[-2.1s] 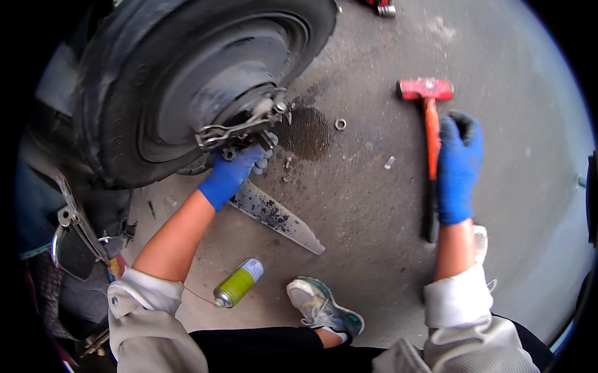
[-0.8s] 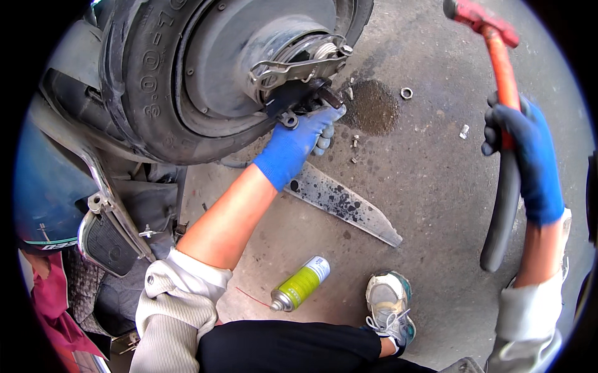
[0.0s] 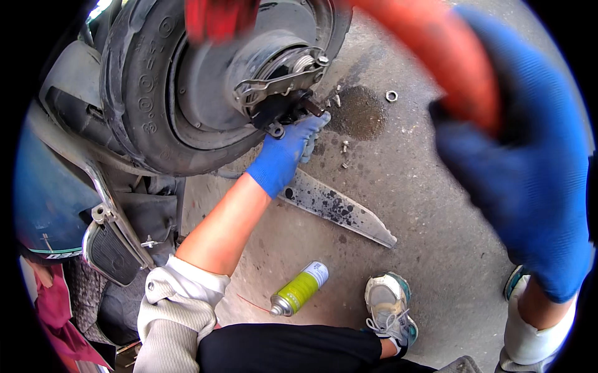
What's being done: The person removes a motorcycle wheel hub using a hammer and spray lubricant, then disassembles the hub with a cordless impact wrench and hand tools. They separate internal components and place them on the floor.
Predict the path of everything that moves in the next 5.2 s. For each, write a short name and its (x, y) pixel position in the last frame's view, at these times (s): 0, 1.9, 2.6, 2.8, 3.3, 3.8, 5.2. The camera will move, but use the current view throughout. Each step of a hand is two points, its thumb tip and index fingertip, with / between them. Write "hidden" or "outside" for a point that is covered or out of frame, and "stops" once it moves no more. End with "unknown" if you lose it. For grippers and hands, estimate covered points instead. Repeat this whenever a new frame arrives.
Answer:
red sledgehammer with orange and black handle: (458, 70) (359, 85) (391, 29) (416, 23) (342, 78) (517, 136) (551, 139)
green spray lubricant can with red straw: (300, 289) (300, 289) (300, 289) (300, 289) (300, 289) (300, 289) (394, 223)
motorcycle wheel with hub and brake plate: (229, 65) (227, 68) (230, 72) (232, 72) (239, 82) (263, 57) (237, 48)
left hand: (323, 117)/(321, 127) (326, 112)/(317, 126) (325, 119)/(319, 128) (327, 116)/(320, 124) (331, 123)/(328, 111) (333, 135)/(330, 139) outside/(444, 330)
right hand: (447, 96)/(437, 33) (445, 112)/(415, 40) (443, 106)/(407, 22) (445, 111)/(415, 28) (442, 121)/(422, 76) (507, 143)/(508, 147) (374, 242)/(370, 172)

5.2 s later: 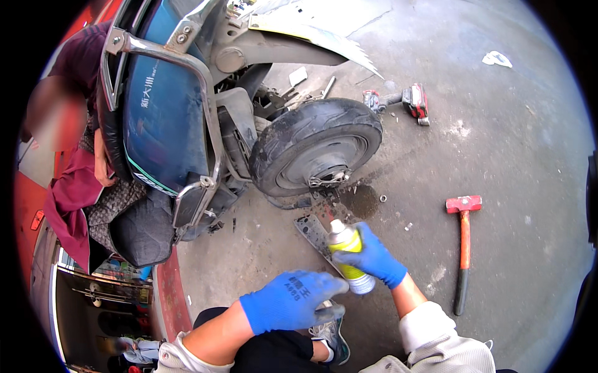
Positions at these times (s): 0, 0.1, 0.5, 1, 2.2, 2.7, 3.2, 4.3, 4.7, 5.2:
green spray lubricant can with red straw: (350, 258) (361, 252) (326, 259) (336, 251) (344, 241) stops
left hand: (337, 309)/(344, 282) (335, 312)/(343, 289) (332, 315)/(341, 294) (336, 316)/(339, 297) stops
right hand: (335, 256)/(348, 230) (345, 251)/(362, 218) (316, 271)/(320, 231) (324, 262)/(323, 234) (335, 253)/(333, 227) (338, 252)/(336, 225) stops

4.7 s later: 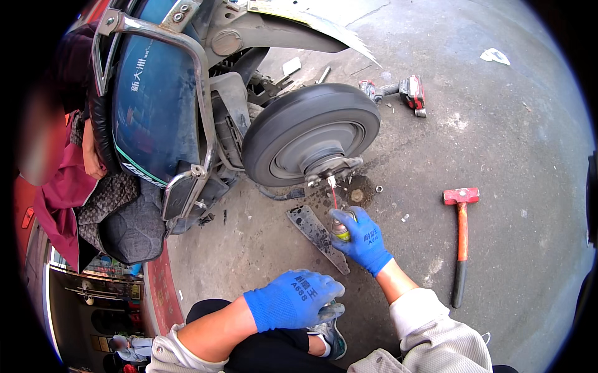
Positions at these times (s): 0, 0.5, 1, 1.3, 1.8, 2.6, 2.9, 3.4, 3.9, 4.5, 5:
green spray lubricant can with red straw: (344, 229) (343, 229) (343, 228) (342, 227) (343, 227) (341, 227) (337, 234) (315, 263) (332, 236) (335, 232) (338, 233)

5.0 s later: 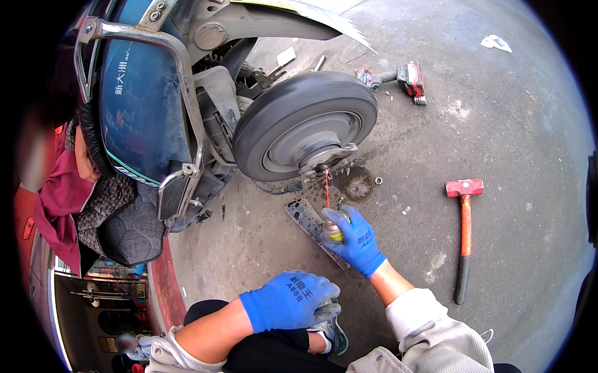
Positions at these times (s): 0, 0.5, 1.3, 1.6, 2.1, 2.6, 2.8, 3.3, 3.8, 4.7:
green spray lubricant can with red straw: (335, 228) (336, 228) (336, 228) (336, 228) (336, 227) (337, 227) (337, 227) (337, 226) (304, 266) (309, 265)

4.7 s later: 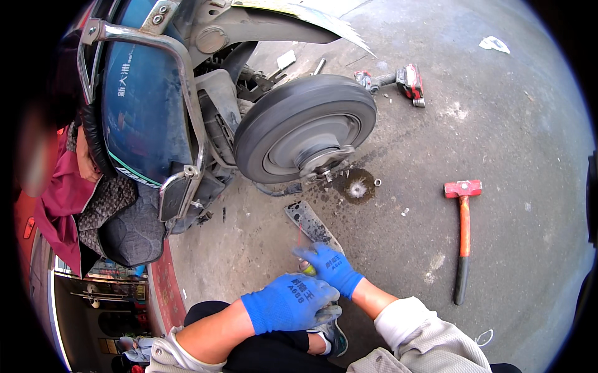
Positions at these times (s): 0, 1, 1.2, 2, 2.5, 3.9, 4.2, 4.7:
green spray lubricant can with red straw: (308, 266) (309, 264) (309, 263) (329, 229) (331, 228) (336, 228) stops
right hand: (302, 272)/(296, 251) (300, 275)/(296, 250) (303, 276)/(297, 250) (320, 240)/(320, 212) (321, 240)/(321, 211) (326, 240)/(327, 213) stops

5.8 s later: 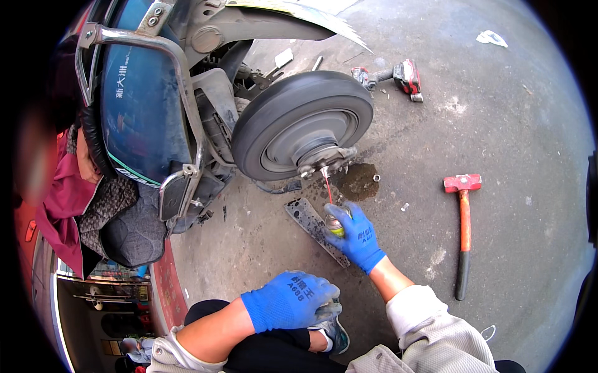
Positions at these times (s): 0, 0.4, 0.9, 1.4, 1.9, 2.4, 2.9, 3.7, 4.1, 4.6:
red sledgehammer with orange and black handle: (465, 222) (465, 222) (465, 222) (465, 222) (476, 235) (436, 211) (427, 204) (426, 212) (352, 200) (361, 202)
green spray lubricant can with red straw: (337, 224) (341, 232) (275, 250) (250, 261) (249, 255) stops
motorcycle wheel with hub and brake plate: (303, 126) (303, 126) (303, 126) (303, 126) (303, 126) (303, 126) (305, 129) (309, 139) (306, 137) (305, 136)
left hand: (330, 313)/(334, 297) (326, 309)/(330, 290) (279, 287)/(282, 254) (266, 268)/(254, 262) (285, 287)/(286, 286) (312, 187)/(311, 180) (320, 174)/(325, 169) (302, 164)/(318, 159) (302, 155)/(314, 151) (302, 157)/(314, 152)
right hand: (328, 234)/(329, 206) (331, 240)/(334, 215) (267, 268)/(280, 227) (439, 189)/(446, 188) (477, 205)/(485, 205) (448, 190)/(447, 192) (360, 138)/(357, 161) (435, 183)/(437, 188) (345, 189)/(351, 187) (354, 190)/(361, 187)

